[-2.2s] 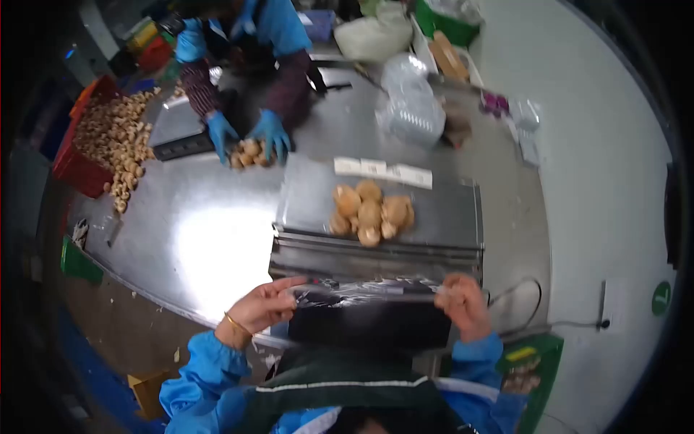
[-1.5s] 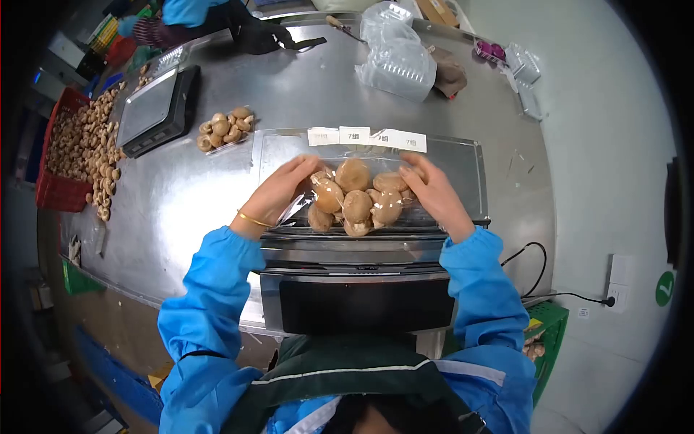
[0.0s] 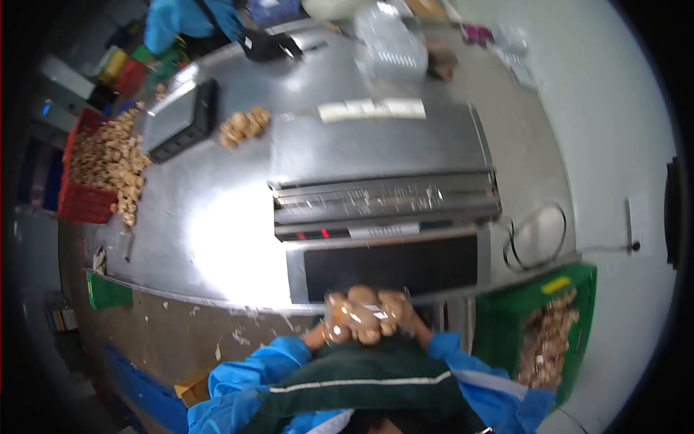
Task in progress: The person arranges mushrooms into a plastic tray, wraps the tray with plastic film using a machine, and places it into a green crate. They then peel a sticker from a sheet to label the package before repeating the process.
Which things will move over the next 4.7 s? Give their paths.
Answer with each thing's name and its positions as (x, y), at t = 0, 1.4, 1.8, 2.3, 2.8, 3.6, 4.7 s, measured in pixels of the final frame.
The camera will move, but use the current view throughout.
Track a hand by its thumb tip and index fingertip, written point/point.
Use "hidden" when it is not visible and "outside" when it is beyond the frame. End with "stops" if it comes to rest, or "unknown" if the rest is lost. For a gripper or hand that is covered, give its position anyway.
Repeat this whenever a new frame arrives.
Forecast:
clear tray of mushrooms: (365, 315) (398, 294) (391, 288) (379, 296) (390, 293) (420, 283) (415, 284)
clear plastic wrapping film: (365, 315) (397, 287) (391, 282) (379, 291) (390, 289) (420, 282) (415, 283)
left hand: (361, 312)/(363, 310) (371, 315)/(371, 286) (371, 322)/(367, 289) (319, 290)/(319, 269) (389, 311)/(376, 277) (379, 286)/(380, 277) (376, 284)/(377, 280)
right hand: (383, 306)/(378, 309) (430, 302)/(417, 260) (412, 294)/(404, 262) (396, 301)/(398, 259) (401, 302)/(415, 255) (426, 300)/(448, 255) (425, 296)/(440, 251)

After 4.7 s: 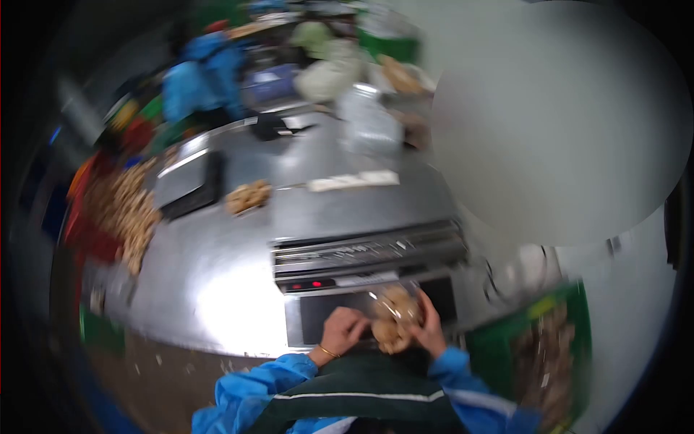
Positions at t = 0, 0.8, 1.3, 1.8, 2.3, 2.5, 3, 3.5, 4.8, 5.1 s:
clear tray of mushrooms: (396, 318) (520, 393) (556, 409) stops
clear tray of mushrooms: (248, 197) (248, 197) (248, 197) (248, 197) (248, 197) (248, 197) (246, 194) (319, 194) (344, 202) (346, 206)
clear plastic wrapping film: hidden hidden hidden hidden hidden hidden hidden (324, 243) (341, 178) (347, 207)
left hand: (362, 322)/(363, 318) (372, 324)/(369, 324) (373, 326)/(372, 327) (291, 281)/(290, 277) (229, 228)/(228, 226) (224, 210)/(221, 209) (230, 203)/(228, 196) (294, 208)/(292, 188) (295, 156)/(305, 159) (321, 205)/(330, 217)
right hand: (405, 326)/(416, 290) (563, 417)/(567, 420) (531, 424)/(527, 423) (553, 295)/(559, 286) (274, 173)/(274, 171) (268, 180)/(271, 175) (263, 187)/(266, 178) (356, 193)/(355, 177) (384, 144)/(380, 138) (376, 207)/(377, 201)

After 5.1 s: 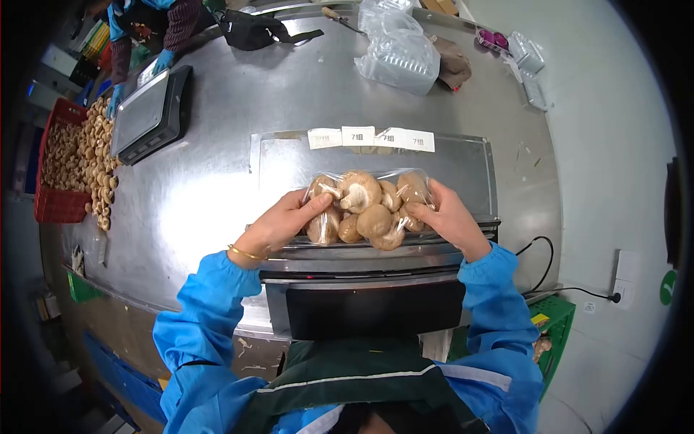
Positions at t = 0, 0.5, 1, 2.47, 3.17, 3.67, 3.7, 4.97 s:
clear tray of mushrooms: (367, 207) (366, 315) (362, 343) (509, 396) (468, 418) (482, 418) stops
clear plastic wrapping film: (367, 202) (366, 316) (365, 349) (520, 409) hidden hidden hidden hidden
left hand: (325, 192)/(336, 201) (330, 304)/(340, 311) (290, 336)/(302, 344) (455, 396)/(466, 376) (457, 378)/(459, 365) (450, 377)/(451, 366) (448, 379)/(450, 370) outside/(430, 430)
right hand: (410, 205)/(408, 185) (403, 320)/(397, 301) (440, 318)/(436, 317) (514, 419)/(519, 414) (486, 424)/(483, 428) (497, 427)/(503, 427) (492, 432)/(497, 432) outside

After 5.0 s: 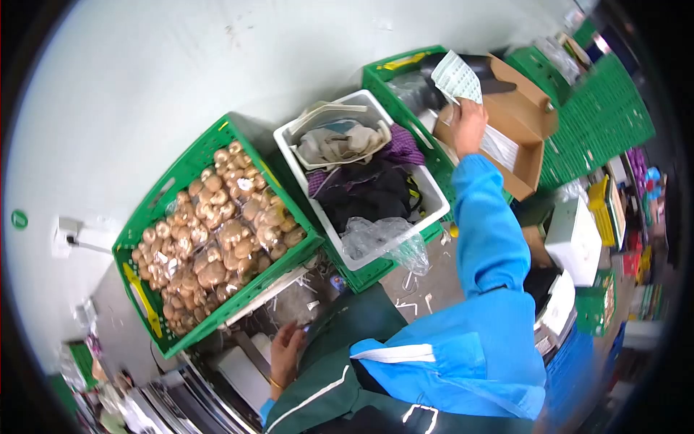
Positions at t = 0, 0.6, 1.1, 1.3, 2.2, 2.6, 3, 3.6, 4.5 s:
sheet of label stickers: (457, 79) (198, 355) (228, 321) (222, 345) (201, 388) (169, 375) (156, 368) (143, 355) (149, 340)
left hand: (298, 333)/(295, 323) (179, 388)/(186, 345) (215, 346)/(201, 334) (207, 364)/(191, 351) (201, 365)/(202, 357) (182, 357)/(181, 354) (170, 354)/(170, 352) (160, 340)/(162, 336) (133, 313)/(127, 309)
right hand: (459, 110)/(456, 103) (256, 289)/(247, 294) (236, 236)/(222, 216) (208, 274)/(196, 258) (203, 360)/(197, 366) (156, 308)/(156, 308) (154, 310)/(150, 308) (155, 328)/(152, 330) (150, 300)/(140, 292)

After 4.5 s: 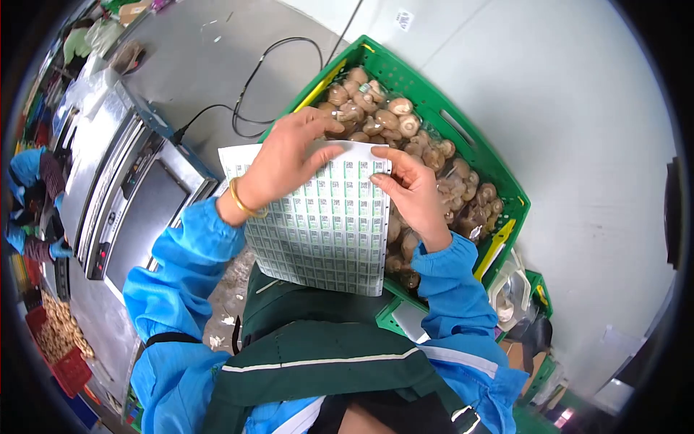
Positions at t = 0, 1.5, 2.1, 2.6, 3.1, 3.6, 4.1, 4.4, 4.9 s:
sheet of label stickers: (320, 217) (301, 271) (278, 274) (302, 257) (325, 266) (339, 260) (332, 253) (326, 240) (338, 242)
left hand: (336, 145)/(335, 127) (335, 212)/(327, 206) (280, 212)/(275, 216) (314, 197)/(309, 197) (351, 211)/(345, 208) (366, 211)/(358, 207) (343, 211)/(348, 173) (308, 109)/(316, 97) (287, 185)/(287, 174)
right hand: (371, 182)/(373, 153) (378, 217)/(381, 207) (363, 174)/(375, 160) (410, 118)/(418, 115) (372, 211)/(373, 201) (435, 139)/(439, 139) (386, 213)/(384, 200) (391, 214)/(391, 195) (412, 210)/(424, 185)

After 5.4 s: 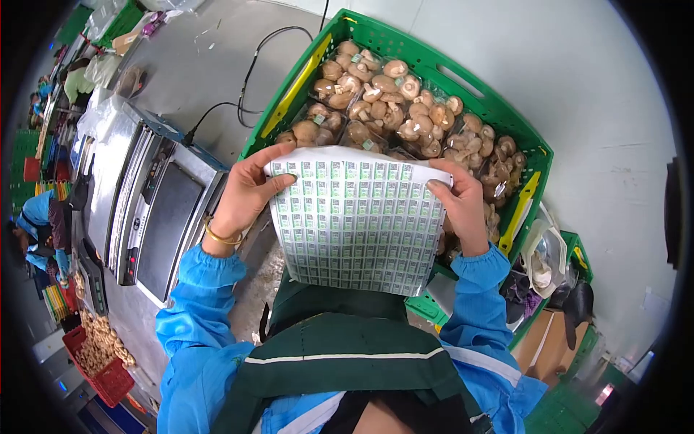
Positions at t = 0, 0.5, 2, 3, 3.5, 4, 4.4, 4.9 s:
sheet of label stickers: (358, 222) (360, 233) (359, 221) (344, 223) (350, 218) (378, 228) (394, 234) (384, 229)
left hand: (293, 178)/(294, 145) (297, 182)/(296, 183) (290, 162)/(294, 165) (278, 156)/(281, 159) (276, 159)/(280, 161) (318, 160)/(319, 166) (349, 163)/(347, 168) (328, 162)/(330, 164)
right hand: (433, 182)/(433, 163) (429, 182)/(433, 173) (481, 121)/(487, 117) (462, 189)/(462, 183) (489, 178)/(497, 173) (509, 145)/(514, 140) (414, 190)/(416, 178) (488, 215)/(488, 209)

